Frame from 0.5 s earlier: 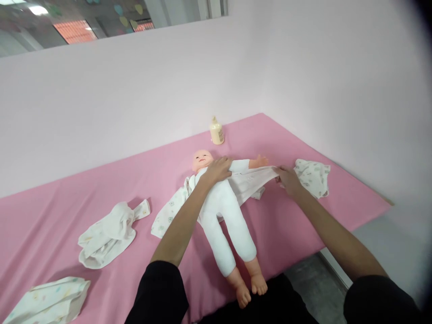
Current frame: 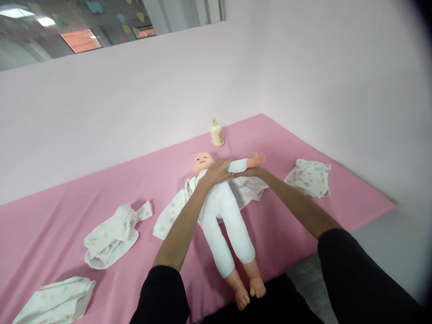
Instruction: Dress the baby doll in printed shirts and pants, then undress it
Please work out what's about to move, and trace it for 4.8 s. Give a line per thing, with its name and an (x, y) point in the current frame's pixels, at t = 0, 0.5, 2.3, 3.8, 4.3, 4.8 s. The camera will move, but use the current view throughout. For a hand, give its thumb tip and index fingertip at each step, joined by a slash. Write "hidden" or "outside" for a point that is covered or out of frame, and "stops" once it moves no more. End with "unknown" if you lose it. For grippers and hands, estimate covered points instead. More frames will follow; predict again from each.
baby doll with white cloth body: (219, 201) (219, 204) (225, 207) (229, 204) hidden hidden
left hand: (231, 173)/(232, 167) (229, 176)/(232, 169) (258, 165)/(248, 166) (247, 169)/(244, 168) unknown

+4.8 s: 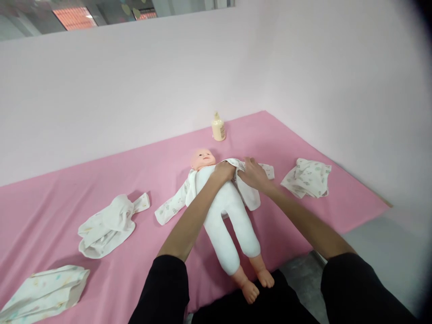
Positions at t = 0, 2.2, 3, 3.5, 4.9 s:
baby doll with white cloth body: hidden (222, 200) (213, 198) (212, 198) (214, 204)
white printed long-sleeved baby shirt: (245, 187) (235, 181) (227, 175) (226, 175) (201, 185)
right hand: (241, 171)/(241, 163) (229, 175)/(236, 185) (216, 177)/(224, 180) (216, 179)/(223, 182) (213, 189)/(213, 189)

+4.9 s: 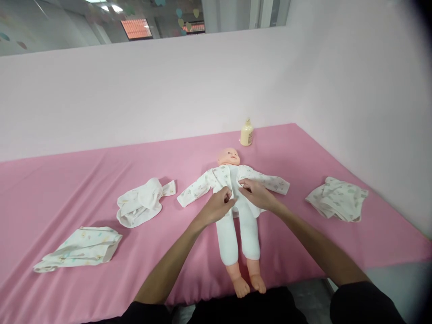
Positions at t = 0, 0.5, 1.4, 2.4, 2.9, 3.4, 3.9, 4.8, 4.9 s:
white printed long-sleeved baby shirt: (229, 181) (232, 190) stops
left hand: (236, 197)/(228, 200) (230, 170)/(226, 168) (223, 166)/(224, 169) (230, 166)/(230, 167) (229, 164)/(230, 168) (228, 165)/(231, 170) (229, 166)/(231, 170) (225, 164)/(225, 168) (224, 164)/(225, 168)
right hand: (240, 187)/(239, 187) (238, 169)/(238, 170) (236, 162)/(241, 167) (235, 163)/(232, 167) (231, 163)/(237, 170) (229, 162)/(231, 165) (229, 164)/(229, 166) (231, 170)/(224, 162) (232, 170)/(224, 161)

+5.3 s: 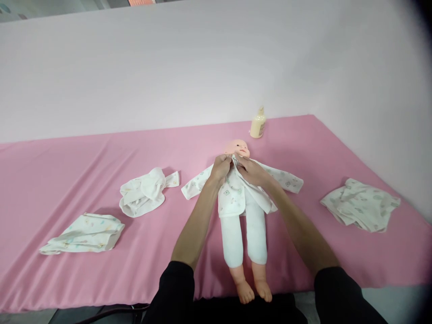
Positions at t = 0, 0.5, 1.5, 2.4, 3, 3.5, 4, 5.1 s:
white printed long-sleeved baby shirt: (237, 186) (237, 186) (237, 193) (229, 185) (232, 189) (251, 178) (251, 181) (235, 184)
left hand: (233, 159)/(234, 162) (234, 158)/(238, 161) (235, 172)/(235, 170) (226, 154)/(224, 159) (238, 158)/(233, 160) (239, 162)/(238, 163) (237, 162)/(237, 164) (236, 162)/(237, 168)
right hand: (240, 166)/(232, 154) (242, 165)/(234, 155) (254, 165)/(252, 164) (255, 164)/(261, 165) (247, 158)/(251, 162) (242, 161)/(243, 166) (245, 163)/(246, 167) (238, 160)/(239, 161)

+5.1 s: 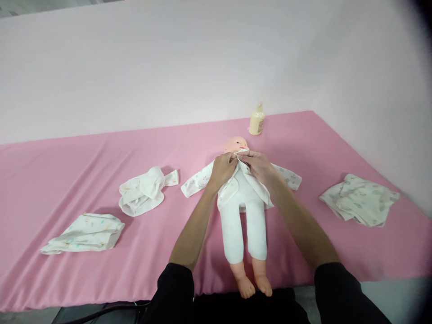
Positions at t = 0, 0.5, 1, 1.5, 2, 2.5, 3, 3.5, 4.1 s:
white printed long-sleeved baby shirt: (234, 182) (233, 182) (233, 182) (233, 182) (233, 184) (252, 181) (255, 182) stops
left hand: (235, 159)/(236, 166) (235, 159)/(239, 160) (234, 157)/(237, 161) (235, 157)/(236, 161) (229, 175)/(228, 173) (217, 171)/(222, 161) (224, 173)/(224, 174) (221, 179)/(223, 176) (222, 171)/(221, 178)
right hand: (237, 157)/(238, 158) (236, 156)/(237, 155) (237, 158)/(237, 162) (241, 160)/(240, 165) (246, 175)/(251, 173) (246, 169)/(254, 169) (246, 169)/(254, 169) (246, 169)/(251, 170) (249, 169)/(255, 171)

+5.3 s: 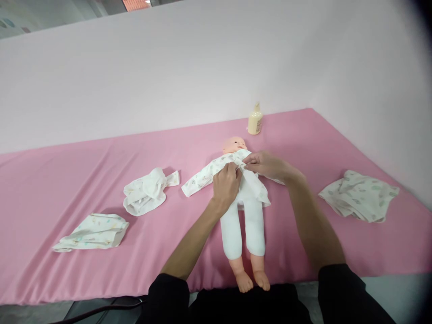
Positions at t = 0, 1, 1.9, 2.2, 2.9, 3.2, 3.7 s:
white printed long-sleeved baby shirt: (248, 179) (246, 181) (231, 179) (232, 179) (241, 165) stops
left hand: (235, 170)/(235, 173) (234, 168)/(236, 171) (226, 163)/(226, 166) (227, 164)/(227, 167) (235, 170)/(236, 175) stops
right hand: (244, 169)/(241, 166) (237, 166)/(234, 165) (235, 179)/(238, 175) (243, 176)/(242, 178) (255, 165)/(254, 168) (250, 166)/(250, 169) (246, 169)/(246, 171)

